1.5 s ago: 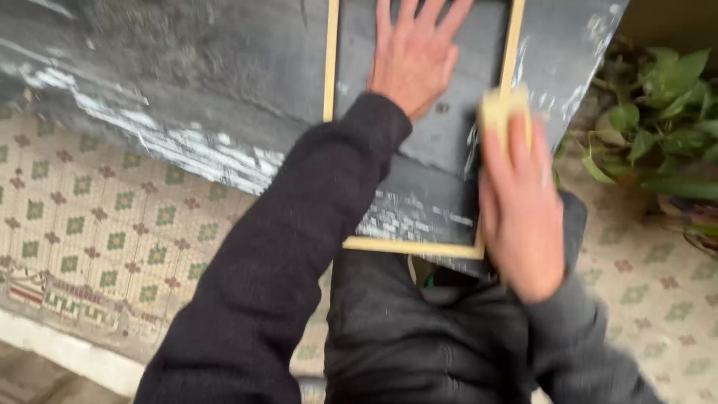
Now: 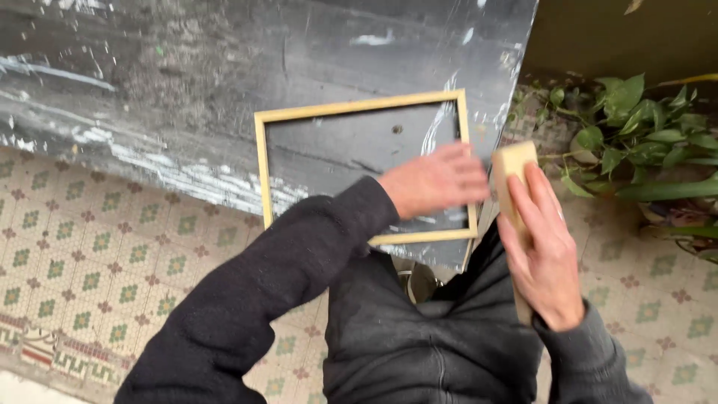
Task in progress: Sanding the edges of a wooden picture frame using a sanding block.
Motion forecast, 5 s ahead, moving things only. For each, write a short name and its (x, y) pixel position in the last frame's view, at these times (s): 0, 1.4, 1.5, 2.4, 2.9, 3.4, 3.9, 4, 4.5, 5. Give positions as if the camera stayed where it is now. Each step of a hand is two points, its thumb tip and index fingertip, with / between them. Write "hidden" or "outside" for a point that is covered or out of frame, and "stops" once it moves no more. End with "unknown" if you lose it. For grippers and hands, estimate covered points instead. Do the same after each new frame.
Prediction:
pale wooden sanding block: (525, 224) (494, 220) (479, 182) (483, 233) (485, 276) (483, 212) (486, 166) (486, 233) (491, 272) (486, 184)
left hand: (458, 190)/(484, 192) (421, 127)/(436, 110) (428, 119)/(433, 108) (432, 117)/(425, 111) (435, 122)/(428, 116) (434, 123)/(427, 116) (433, 121)/(427, 115) (434, 120)/(428, 115) (439, 116)/(432, 110) (435, 122)/(429, 115)
right hand: (505, 222)/(519, 178) (471, 218)/(471, 178) (466, 187)/(466, 147) (470, 236)/(463, 195) (469, 261)/(461, 219) (468, 211)/(463, 172) (473, 181)/(471, 145) (473, 228)/(467, 190) (471, 272)/(466, 233) (470, 193)/(472, 150)

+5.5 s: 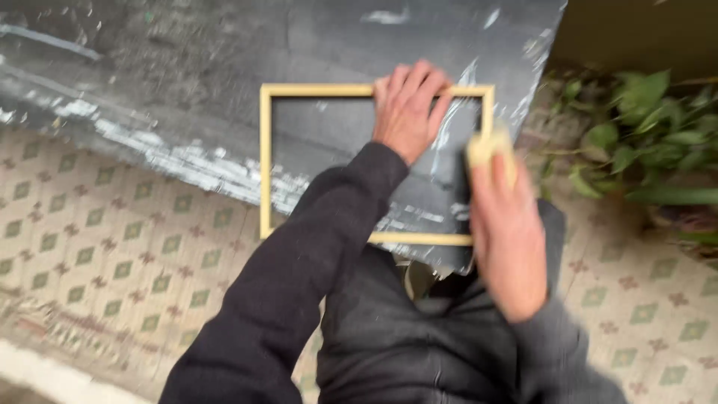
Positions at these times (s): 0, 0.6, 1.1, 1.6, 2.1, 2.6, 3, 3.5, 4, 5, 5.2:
light wooden picture frame: (375, 164) (372, 163) (377, 171) (374, 166) (381, 180) (374, 170) (396, 127) (381, 135) (388, 140) stops
pale wooden sanding block: (497, 211) (496, 243) (499, 228) (501, 168) (588, 280) (570, 223) (514, 225) (472, 220) (476, 234) (466, 122) (469, 196)
left hand: (449, 86)/(441, 79) (446, 93)/(441, 87) (448, 101)/(442, 96) (454, 101)/(447, 94) (432, 115)/(428, 105) (469, 219)/(472, 199) (438, 218)/(434, 184) (410, 59)/(405, 7) (404, 66)/(403, 17) (418, 78)/(419, 24) (409, 68)/(414, 13)
right hand: (471, 202)/(470, 156) (473, 226)/(474, 181) (479, 220)/(479, 175) (484, 169)/(487, 128) (575, 272)/(598, 238) (551, 219)/(575, 175) (497, 219)/(501, 180) (456, 216)/(447, 171) (454, 229)/(449, 189) (449, 119)/(452, 72) (446, 191)/(446, 143)

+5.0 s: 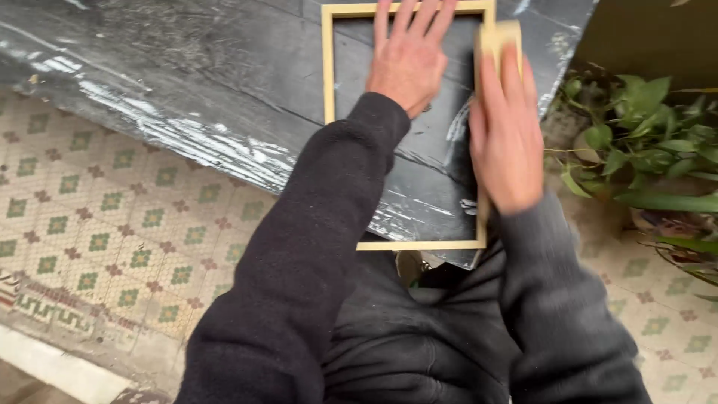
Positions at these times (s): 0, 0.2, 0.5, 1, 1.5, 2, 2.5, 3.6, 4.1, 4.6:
pale wooden sanding block: (500, 112) (496, 192) (500, 105) (497, 170) (496, 202) (495, 211) (502, 170) (497, 183) (498, 246) (496, 260)
left hand: (443, 59)/outside (436, 47)/outside (440, 50)/outside (434, 48)/outside (433, 46)/outside (432, 47)/outside (432, 53)/outside (434, 51)/outside stops
right hand: (481, 108)/(493, 56) (470, 184)/(478, 133) (476, 105)/(486, 48) (472, 161)/(482, 103) (470, 196)/(476, 143) (474, 190)/(479, 139) (481, 160)/(489, 107) (471, 175)/(477, 120) (475, 239)/(480, 194) (470, 246)/(471, 201)

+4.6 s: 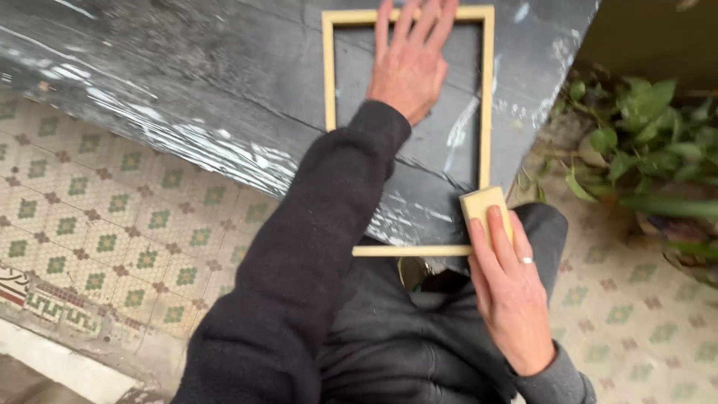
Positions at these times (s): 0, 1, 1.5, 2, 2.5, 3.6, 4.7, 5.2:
light wooden picture frame: (407, 132) (407, 139) (407, 135) (406, 132) (398, 129) (402, 134) (405, 137) (411, 155)
pale wooden sanding block: (497, 267) (498, 244) (500, 219) (497, 177) (487, 137) (485, 169) (577, 262) (569, 276)
left hand: (436, 55)/outside (436, 59)/(447, 1) (439, 54)/outside (441, 58)/outside (431, 63)/outside (424, 48)/outside (441, 67)/(434, 56) (435, 58)/(458, 14)
right hand: (471, 252)/(473, 209) (477, 236)/(471, 184) (479, 217)/(478, 169) (475, 168)/(479, 121) (467, 127)/(470, 73) (466, 158)/(473, 103) (562, 259)/(589, 228) (557, 274)/(591, 248)

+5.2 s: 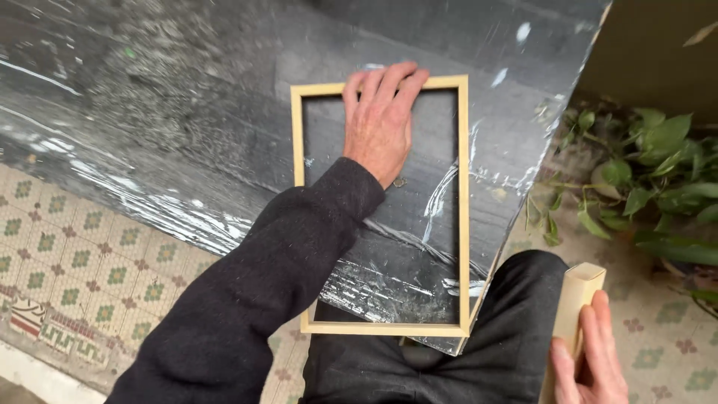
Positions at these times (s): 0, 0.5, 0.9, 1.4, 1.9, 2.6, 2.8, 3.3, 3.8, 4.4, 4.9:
light wooden picture frame: (383, 206) (357, 186) (365, 194) (363, 194) (372, 196) (358, 190) (353, 185) (357, 202) (362, 186) (355, 186) (362, 188)
pale wooden sanding block: (572, 339) (573, 315) (517, 215) (495, 335) (495, 276) (487, 322) (488, 201) (483, 274) (483, 314) (487, 196) (495, 212)
left hand: (402, 105)/(420, 60) (469, 196)/(478, 197) (411, 129)/(443, 97) (423, 133)/(456, 112) (433, 141)/(463, 120) (421, 138)/(451, 115) (418, 134)/(446, 112) (417, 138)/(450, 115) (422, 136)/(453, 113) (416, 134)/(450, 112) (423, 135)/(456, 112)
right hand: (559, 335)/(596, 306) (553, 308)/(589, 266) (489, 208)/(498, 157) (475, 308)/(469, 262) (476, 267)/(477, 222) (465, 304)/(462, 260) (471, 212)/(471, 168) (462, 261)/(461, 211) (463, 295)/(461, 254) (467, 193)/(465, 149) (475, 206)/(475, 159)

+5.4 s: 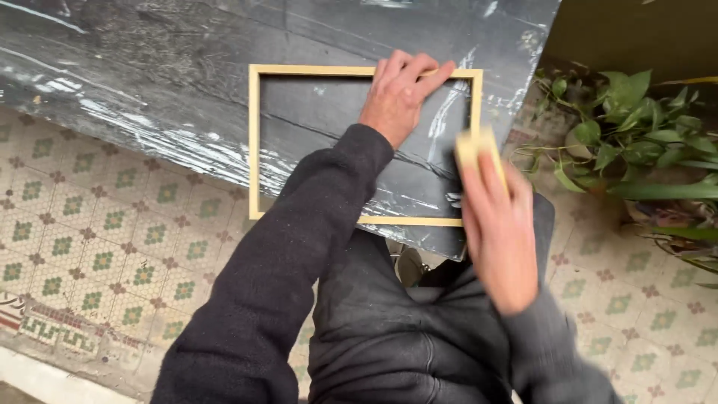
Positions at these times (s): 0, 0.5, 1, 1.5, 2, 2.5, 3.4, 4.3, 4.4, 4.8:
light wooden picture frame: (363, 146) (362, 148) (360, 142) (349, 144) (355, 144) (355, 143) (354, 157) stops
pale wooden sanding block: (488, 211) (485, 238) (482, 182) (477, 133) (486, 171) (483, 205) (480, 211) (477, 209) (473, 153) (484, 150)
left hand: (420, 84)/(450, 61) (416, 88)/(445, 62) (416, 87)/(444, 63) (409, 86)/(437, 62) (413, 84)/(442, 57) (412, 84)/(442, 57) (408, 99)/(438, 73) (405, 95)/(437, 65) (407, 100)/(440, 70) (412, 95)/(441, 66)
right hand: (467, 203)/(467, 159) (467, 217)/(466, 177) (461, 171)/(464, 126) (455, 137)/(462, 93) (466, 164)/(465, 121) (463, 201)/(463, 155) (461, 218)/(459, 172) (455, 206)/(457, 161) (451, 147)/(457, 99) (462, 143)/(469, 92)

